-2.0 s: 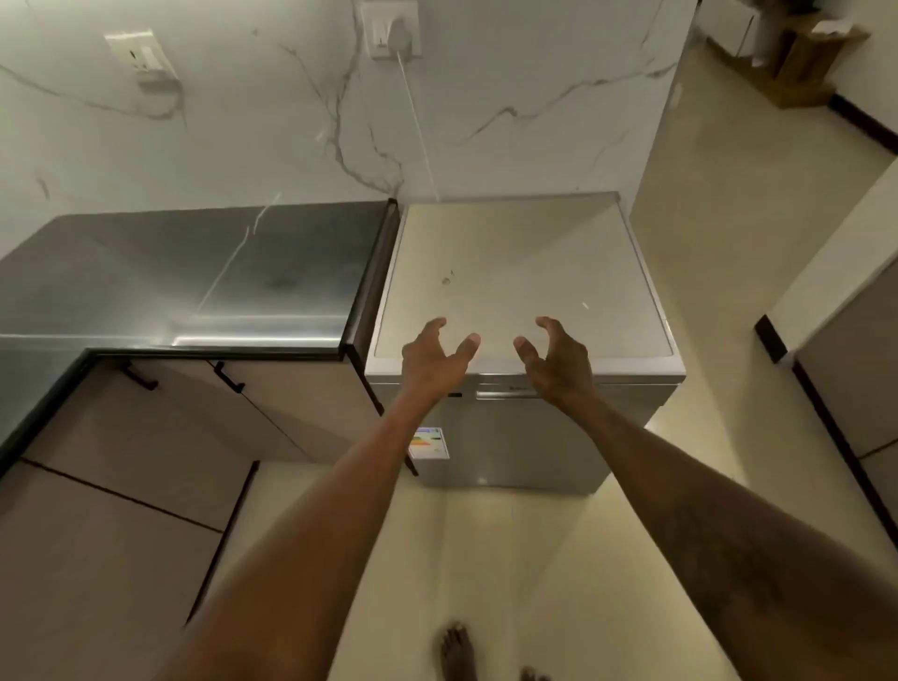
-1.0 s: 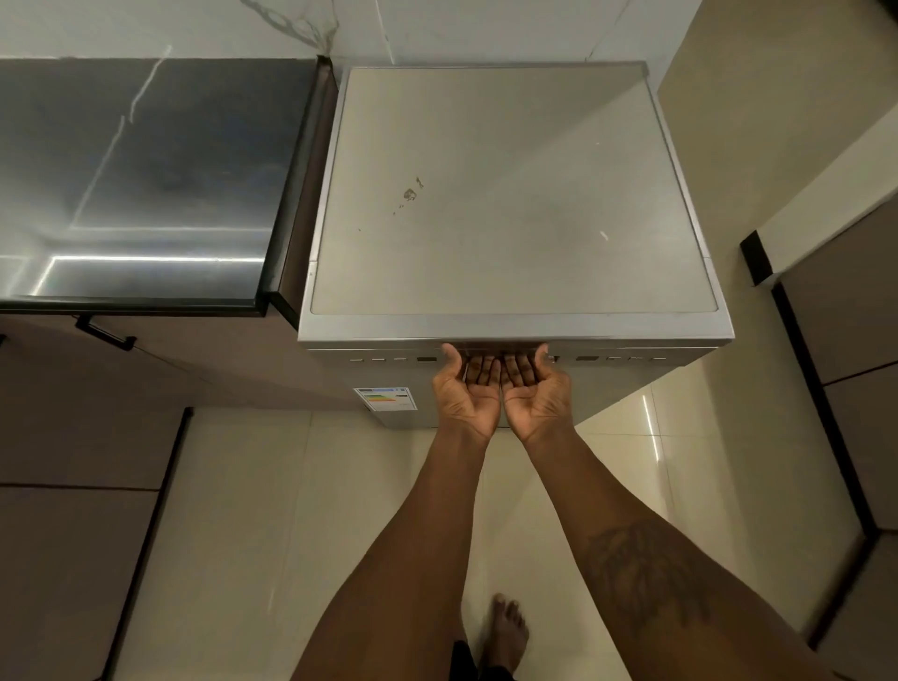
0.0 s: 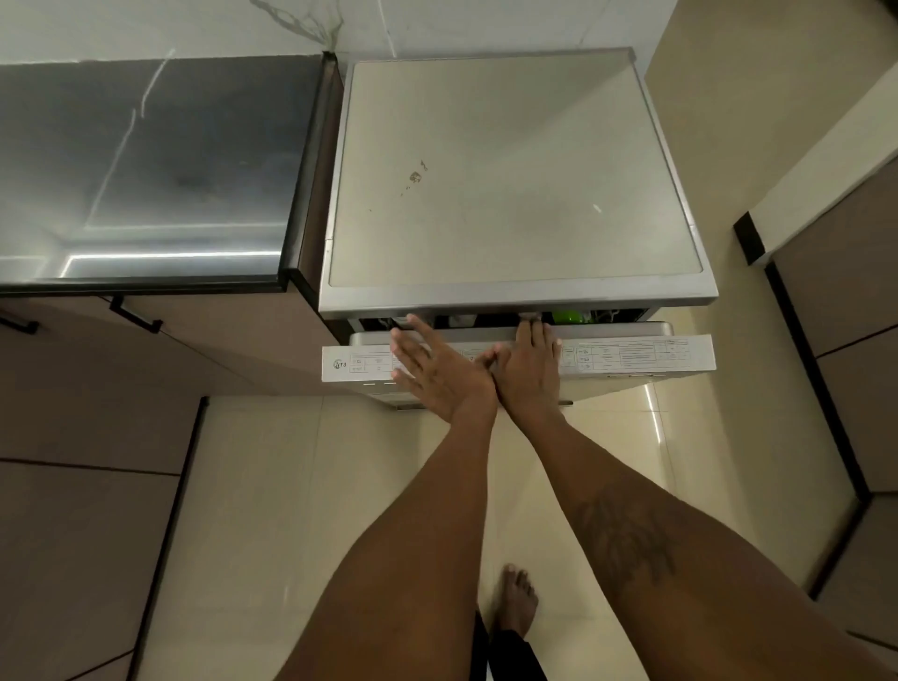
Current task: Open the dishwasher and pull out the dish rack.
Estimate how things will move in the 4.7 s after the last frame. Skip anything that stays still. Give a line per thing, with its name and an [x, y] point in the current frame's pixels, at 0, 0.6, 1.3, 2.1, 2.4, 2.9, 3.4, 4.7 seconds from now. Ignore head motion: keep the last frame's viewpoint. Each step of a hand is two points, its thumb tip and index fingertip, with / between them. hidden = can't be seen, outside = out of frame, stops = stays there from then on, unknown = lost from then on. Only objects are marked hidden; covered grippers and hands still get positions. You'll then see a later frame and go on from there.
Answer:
silver dishwasher door: [512, 368] [517, 442] [501, 500] [495, 493] [495, 492] [492, 490] [498, 504] [498, 504]
left hand: [493, 346]/[404, 323] [490, 467]/[457, 409] [491, 619]/[475, 577] [476, 627]/[471, 580] [480, 624]/[470, 579] [482, 605]/[473, 573] [480, 507]/[473, 492] [484, 394]/[484, 379]
right hand: [504, 348]/[526, 323] [501, 438]/[508, 409] [498, 608]/[504, 575] [497, 623]/[495, 579] [498, 620]/[495, 575] [490, 596]/[494, 574] [494, 510]/[498, 495] [502, 388]/[500, 380]

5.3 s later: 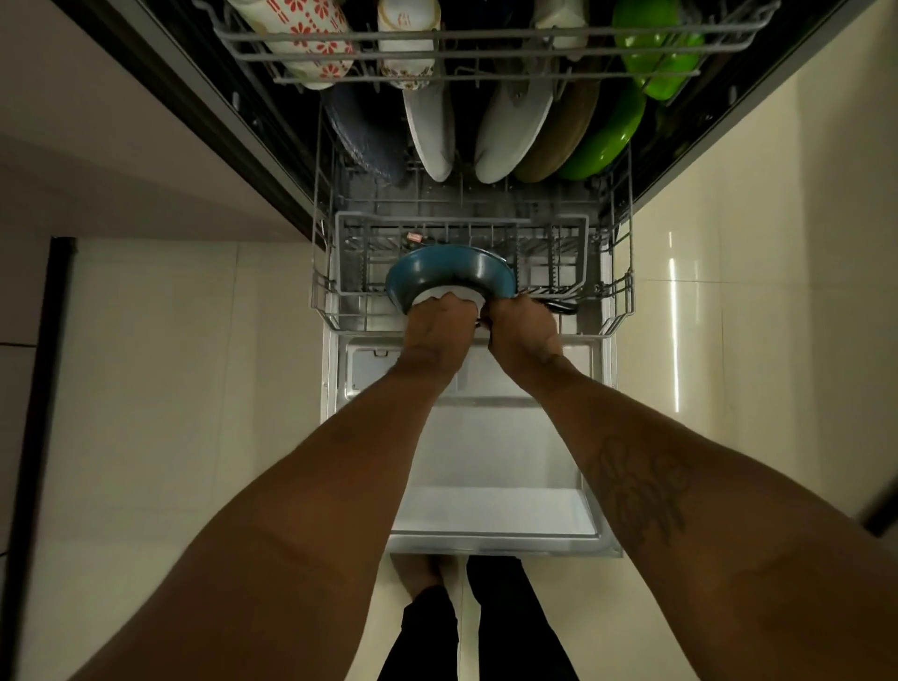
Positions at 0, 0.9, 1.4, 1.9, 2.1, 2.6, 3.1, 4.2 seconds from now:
wire dish rack with cups: [488, 35] [488, 35] [488, 35] [488, 35] [488, 35] [485, 52] [486, 83] [481, 144]
left hand: [456, 319]/[457, 319] [451, 481]/[458, 473] [450, 505]/[457, 497] [457, 318]/[454, 308] [459, 151]/[467, 118] [435, 68]/[442, 57] [434, 200]/[441, 186] [463, 363]/[451, 347]
right hand: [493, 325]/[491, 322] [494, 483]/[486, 474] [490, 507]/[482, 502] [475, 329]/[471, 321] [490, 165]/[491, 153] [506, 87]/[508, 56] [509, 184]/[505, 178] [498, 376]/[505, 371]

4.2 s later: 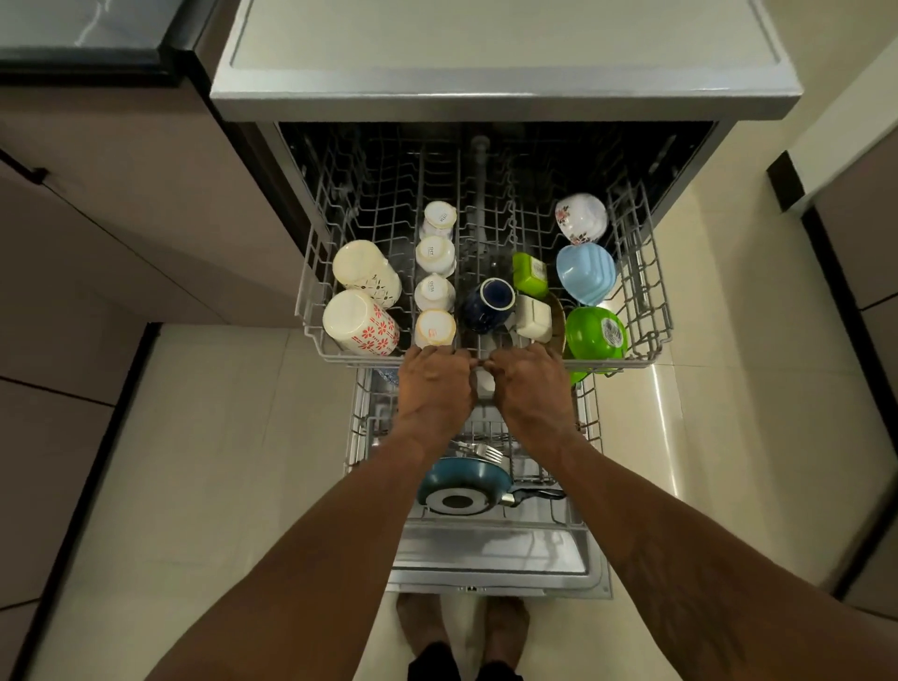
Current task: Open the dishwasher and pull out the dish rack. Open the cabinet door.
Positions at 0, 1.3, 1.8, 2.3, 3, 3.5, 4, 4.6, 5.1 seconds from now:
left hand: [474, 372]/[466, 364] [194, 442]/[193, 381] unknown
right hand: [494, 382]/[498, 378] [360, 370]/[364, 303] unknown

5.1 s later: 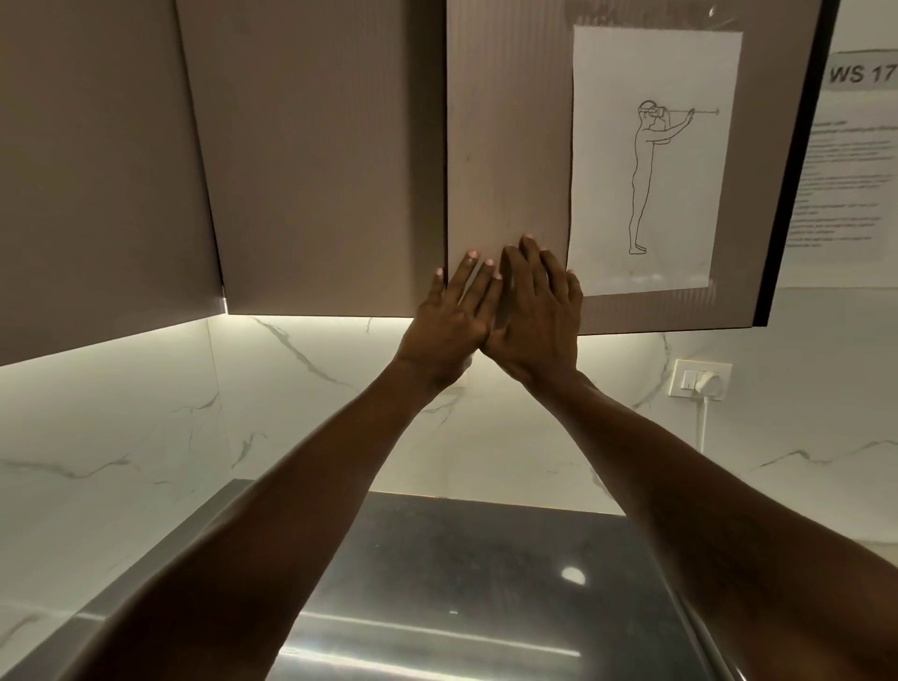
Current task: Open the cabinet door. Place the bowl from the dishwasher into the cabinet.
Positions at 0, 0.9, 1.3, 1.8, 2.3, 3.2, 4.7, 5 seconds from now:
left hand: [463, 331]/[488, 274] [580, 399]/[596, 298] [696, 449]/[720, 287] outside outside outside outside outside
right hand: [469, 310]/[513, 253] [547, 336]/[629, 230] [703, 383]/[769, 256] outside outside outside outside outside

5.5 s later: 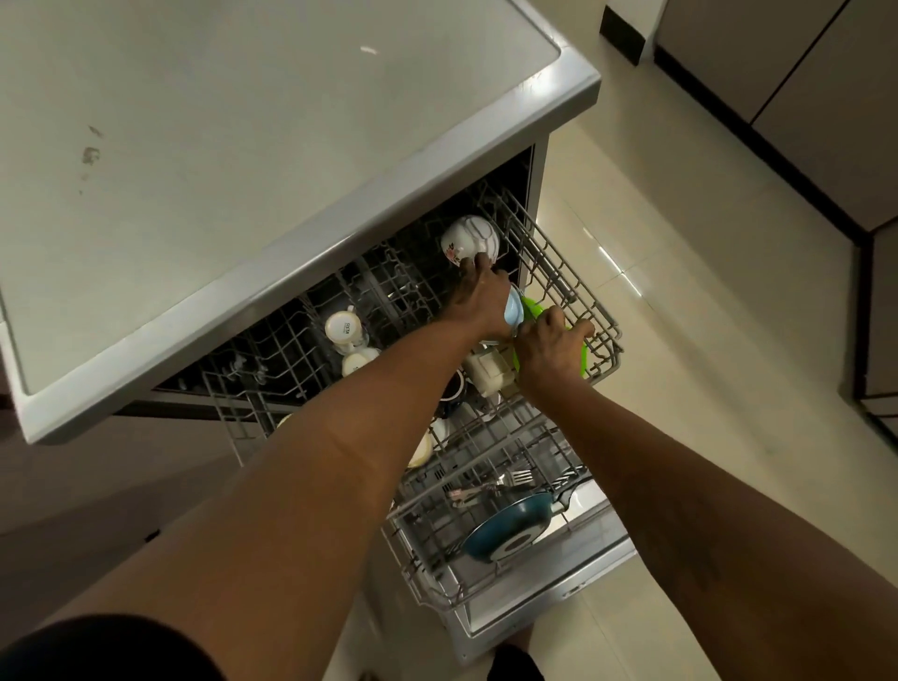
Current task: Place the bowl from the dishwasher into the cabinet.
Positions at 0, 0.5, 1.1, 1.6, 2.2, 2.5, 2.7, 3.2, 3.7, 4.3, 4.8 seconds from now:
light blue bowl: [502, 306] [474, 308] [308, 411] outside hidden hidden hidden hidden hidden hidden hidden
green bowl: [544, 337] [519, 346] [418, 407] outside hidden hidden hidden hidden hidden hidden hidden
left hand: [513, 335]/[496, 279] [488, 341]/[466, 264] [337, 481]/[290, 351] outside unknown
right hand: [526, 377]/[532, 340] [504, 401]/[526, 327] [389, 486]/[439, 358] outside unknown

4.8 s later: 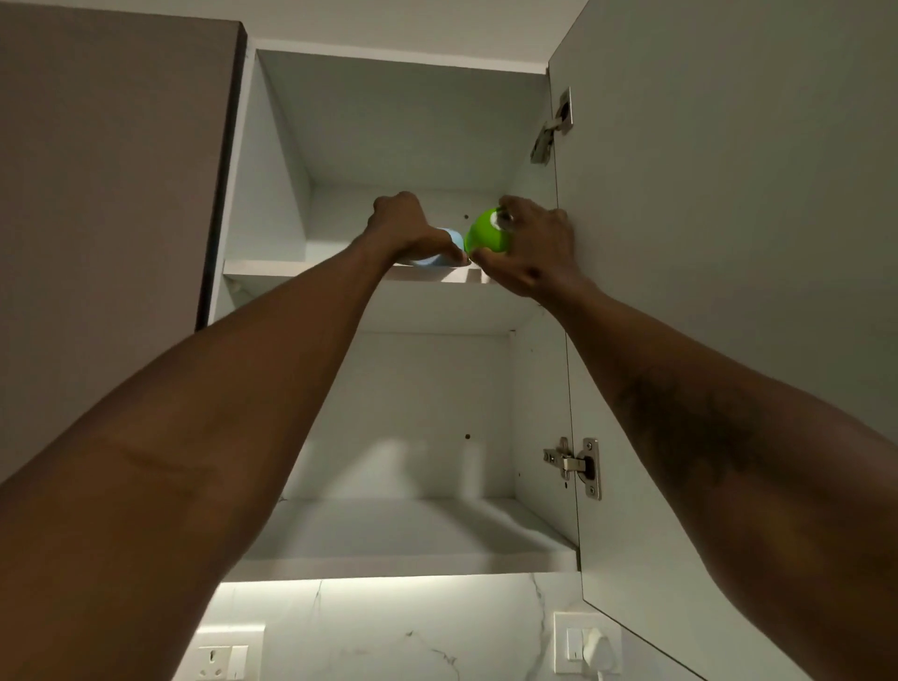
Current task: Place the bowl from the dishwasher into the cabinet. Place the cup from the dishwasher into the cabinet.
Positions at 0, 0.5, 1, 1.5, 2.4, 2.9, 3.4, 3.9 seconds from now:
green bowl: [495, 236] [492, 247] [490, 261] [511, 260] [511, 260] [511, 260] hidden hidden
left hand: [477, 253]/[420, 240] [468, 255]/[415, 259] [463, 254]/[417, 268] [450, 264]/[418, 225] [470, 446]/[436, 361] outside unknown
right hand: [474, 249]/[500, 213] [470, 258]/[487, 258] [495, 254]/[501, 270] [517, 299]/[520, 272] [519, 444]/[539, 370] outside unknown

